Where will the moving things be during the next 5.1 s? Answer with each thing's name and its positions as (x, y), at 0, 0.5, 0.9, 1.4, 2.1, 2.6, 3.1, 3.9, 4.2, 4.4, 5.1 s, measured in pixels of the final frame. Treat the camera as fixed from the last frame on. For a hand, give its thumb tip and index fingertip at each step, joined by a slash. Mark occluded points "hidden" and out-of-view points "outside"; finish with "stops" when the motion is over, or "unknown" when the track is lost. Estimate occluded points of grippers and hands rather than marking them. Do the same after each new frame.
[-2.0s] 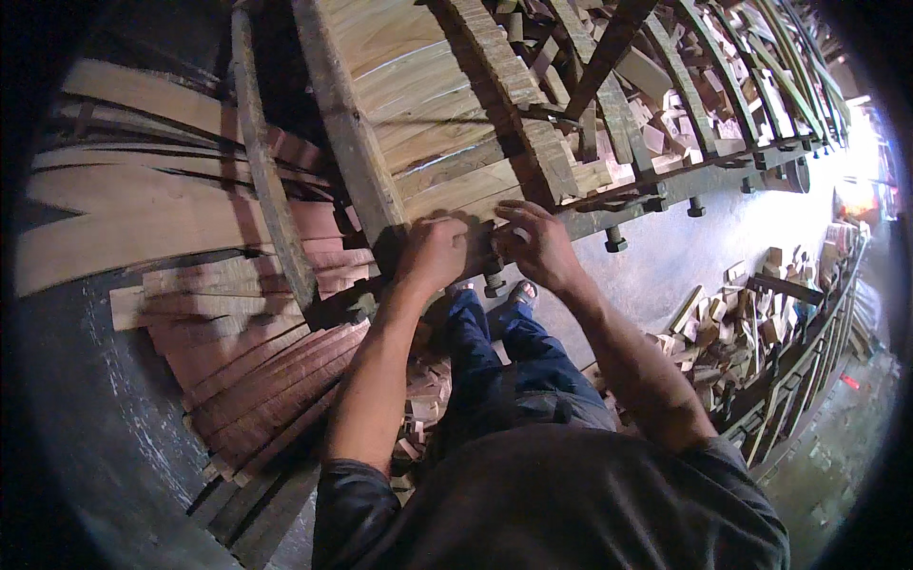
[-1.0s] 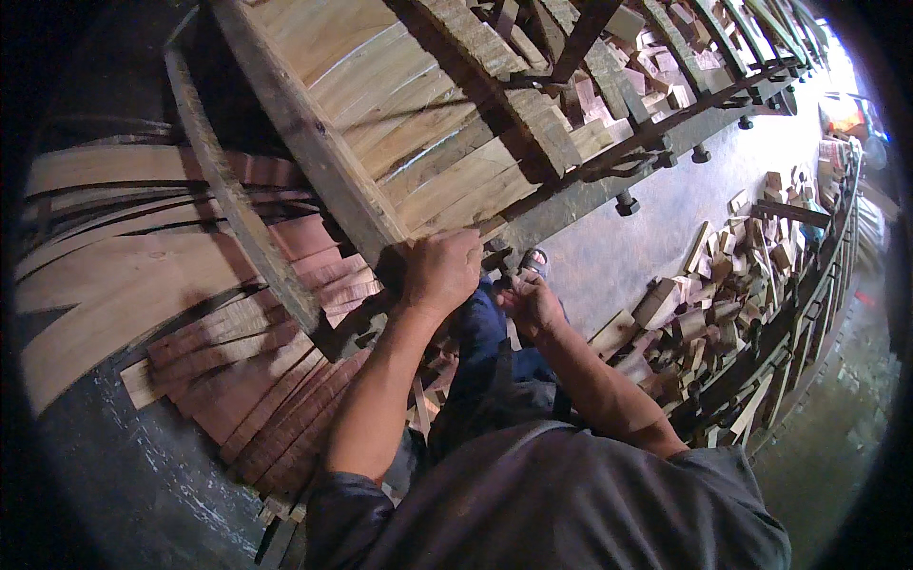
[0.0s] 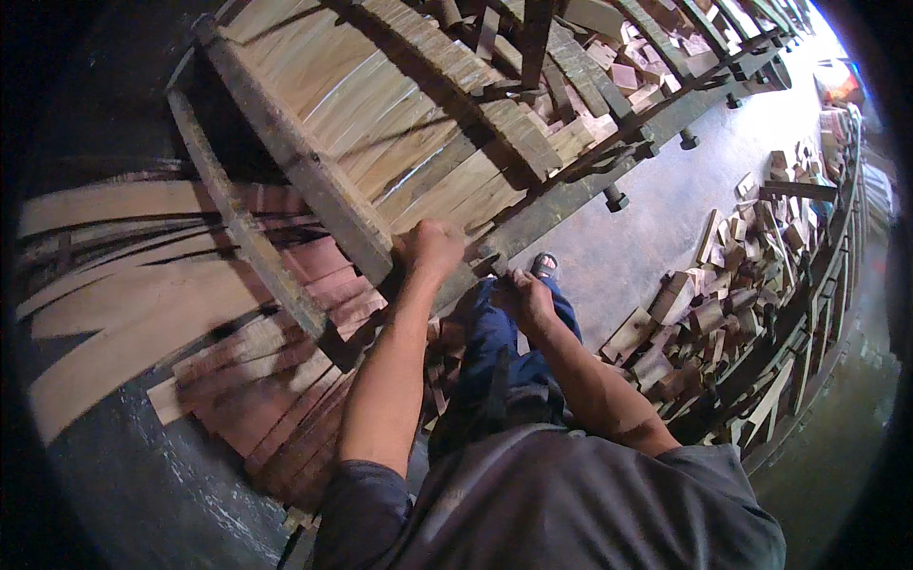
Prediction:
left hand: (461, 240)/(453, 243) (458, 241)/(450, 243) (436, 239)/(431, 239) (437, 242)/(432, 243) (410, 234)/(414, 235) (421, 227)/(426, 226) (416, 193)/(418, 197) (446, 221)/(419, 196) (443, 213)/(413, 191) (461, 206)/(432, 181) (445, 216)/(416, 207)
right hand: (520, 266)/(504, 277) (494, 284)/(505, 263) (482, 285)/(483, 267) (483, 287)/(484, 279) (475, 288)/(474, 281) (542, 355)/(554, 347) (546, 391)/(547, 382) (725, 440)/(722, 418) (732, 426)/(733, 412) (727, 400)/(727, 393) (583, 451)/(584, 454)

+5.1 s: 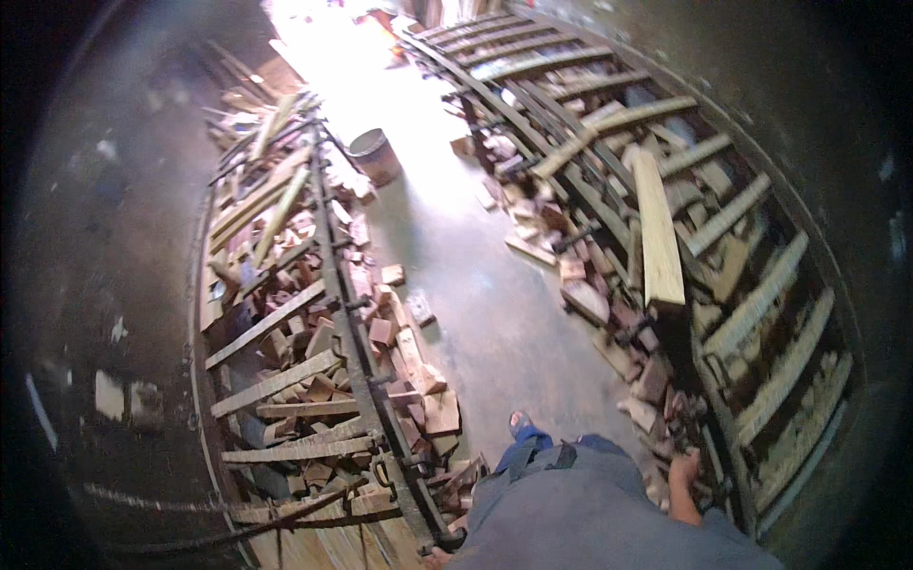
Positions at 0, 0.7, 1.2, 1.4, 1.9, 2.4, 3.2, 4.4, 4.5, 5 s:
T-handle socket wrench: hidden (679, 439) (576, 457) (533, 498) (504, 508) (522, 497) (519, 502) (457, 547) (476, 523) (491, 522)
steel hex-head clamp bolt: (451, 539) (451, 539) (451, 539) (451, 539) (451, 539) (451, 539) (451, 539) (431, 550) (436, 546) (458, 530)
left hand: (427, 537)/(419, 545) (445, 546)/(427, 544) (549, 542)/(546, 534) (546, 556)/(533, 551) (542, 568)/(532, 565) (544, 539)/(535, 537) (531, 514)/(526, 515) (449, 505)/(436, 497) (431, 536)/(421, 532) outside
right hand: (682, 459)/(690, 453) (680, 467)/(686, 451) (582, 476)/(575, 459) (535, 511)/(536, 506) (503, 524)/(507, 524) (506, 529)/(499, 521) (503, 523)/(500, 517) (464, 500)/(461, 490) (462, 484)/(459, 473) (465, 457)/(464, 449)

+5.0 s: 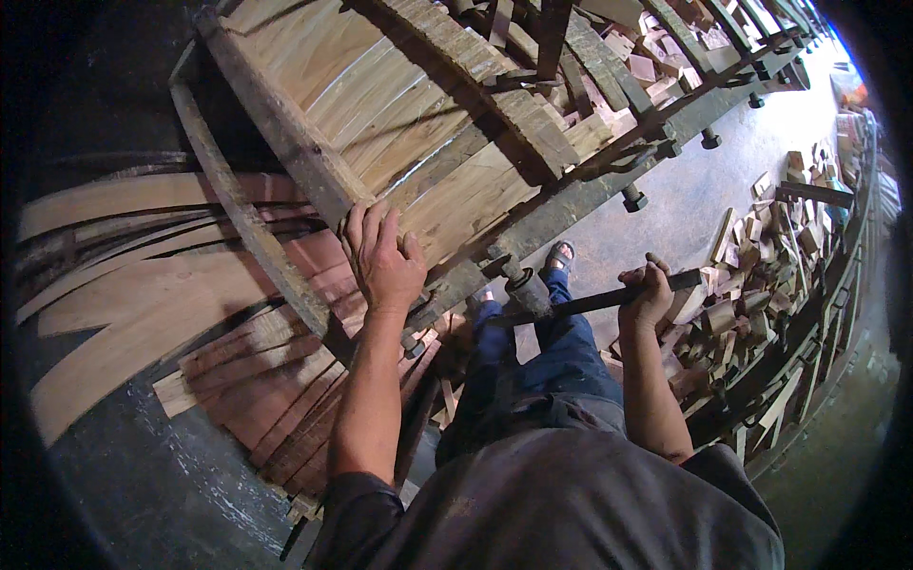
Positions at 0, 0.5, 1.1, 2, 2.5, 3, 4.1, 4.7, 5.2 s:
T-handle socket wrench: (539, 309) (541, 323) (543, 324) (545, 320) (546, 322) (536, 306) (595, 322) (431, 132) (422, 181)
steel hex-head clamp bolt: (511, 268) (517, 293) (507, 278) (510, 265) (511, 270) (512, 269) (508, 282) stops
left hand: (409, 236)/(395, 211) (402, 239)/(396, 218) (398, 240)/(397, 221) (380, 222)/(327, 212) (380, 222)/(326, 212) (383, 226)/(327, 217) (380, 229)/(330, 219) (367, 220)/(328, 218) (369, 221)/(329, 217)
right hand: (652, 267)/(648, 255) (620, 242)/(621, 250) (578, 276)/(580, 284) (545, 324)/(550, 322) (554, 350)/(572, 334) (649, 274)/(656, 264) (651, 280)/(654, 281) (540, 148)/(521, 147) (685, 236)/(650, 178)

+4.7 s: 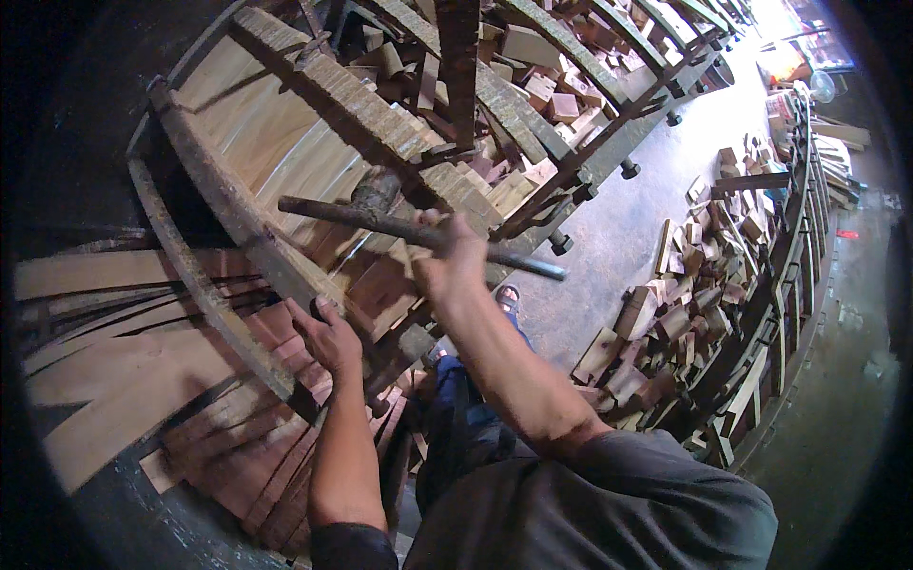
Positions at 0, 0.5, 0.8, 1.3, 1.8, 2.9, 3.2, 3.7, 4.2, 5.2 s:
T-handle socket wrench: (367, 212) (364, 260) stops
left hand: (321, 300)/(286, 300) (323, 301)/(287, 300) (322, 298)/(285, 300) (316, 284)/(280, 282) (320, 286)/(275, 283) (475, 240)/(461, 242) (455, 223)/(446, 223) (457, 226)/(446, 231) (456, 225)/(444, 235) (429, 236)/(415, 247)
right hand: (463, 216)/(446, 218) (557, 302)/(526, 261) (625, 479)/(610, 445) (636, 562)/(633, 548) (714, 530)/(719, 514) (566, 246)/(547, 253) (559, 235)/(544, 237) (564, 240)/(557, 236) (557, 247)/(555, 235) (588, 296)/(584, 275)

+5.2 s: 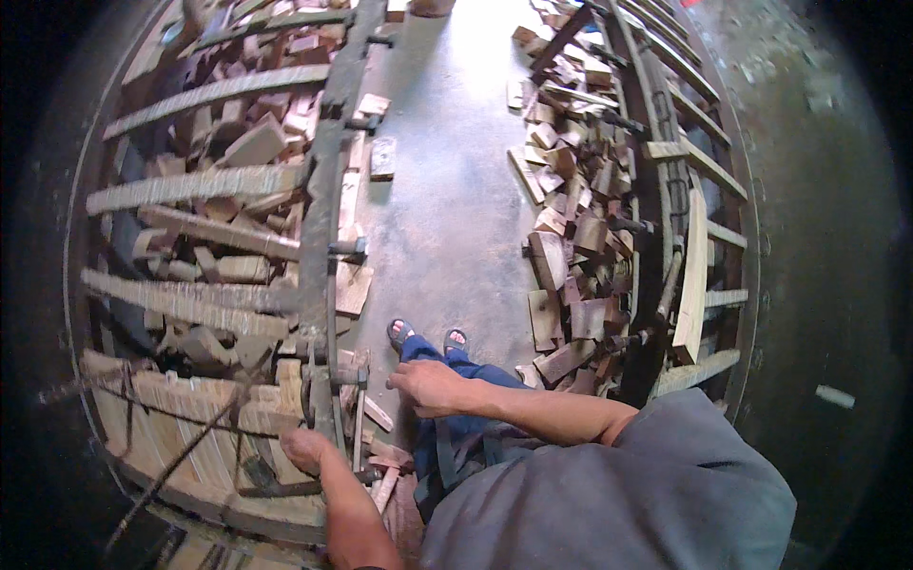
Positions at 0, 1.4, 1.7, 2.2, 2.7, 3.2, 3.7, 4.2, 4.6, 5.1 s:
pale wooden block with round dents: hidden (541, 148) (541, 148) (536, 158) (530, 146) (490, 40) (411, 155) (270, 413) (296, 366) (330, 350)
left hand: (292, 430)/(295, 435) (271, 80)/(247, 85) (332, 28)/(313, 38) unknown
right hand: (416, 400)/(398, 386) (536, 174)/(531, 179) (520, 175)/(520, 182) (525, 157)/(539, 169) (532, 154)/(530, 159) (515, 49)/(499, 51) (476, 140)/(459, 157) (542, 252)/(535, 250) (521, 340)/(508, 324) (512, 344)/(504, 330)

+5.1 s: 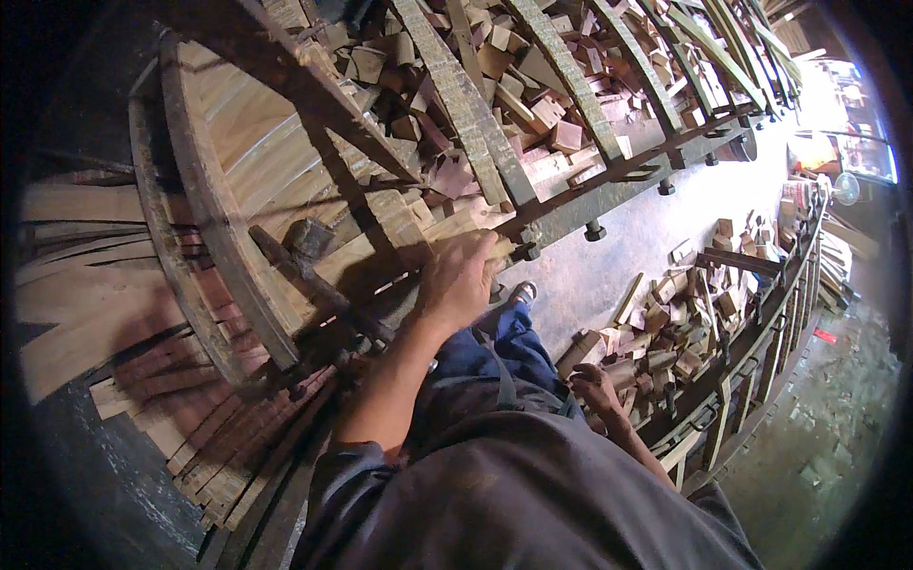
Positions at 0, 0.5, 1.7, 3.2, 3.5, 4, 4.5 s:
pale wooden block with round dents: (491, 248) (465, 235) (470, 302) (616, 245) stops
left hand: (495, 263)/(491, 233) (472, 245)/(464, 232) (521, 281)/(499, 243) (608, 342)/(611, 325) (652, 322)/(656, 309) (670, 241)/(670, 228) (771, 172)/(769, 167)
right hand: (576, 383)/(575, 370) (566, 378)/(563, 363) (535, 328)/(523, 310) (683, 338)/(672, 305) (729, 388)/(692, 373) (690, 328)/(686, 324) (680, 326)/(672, 324)

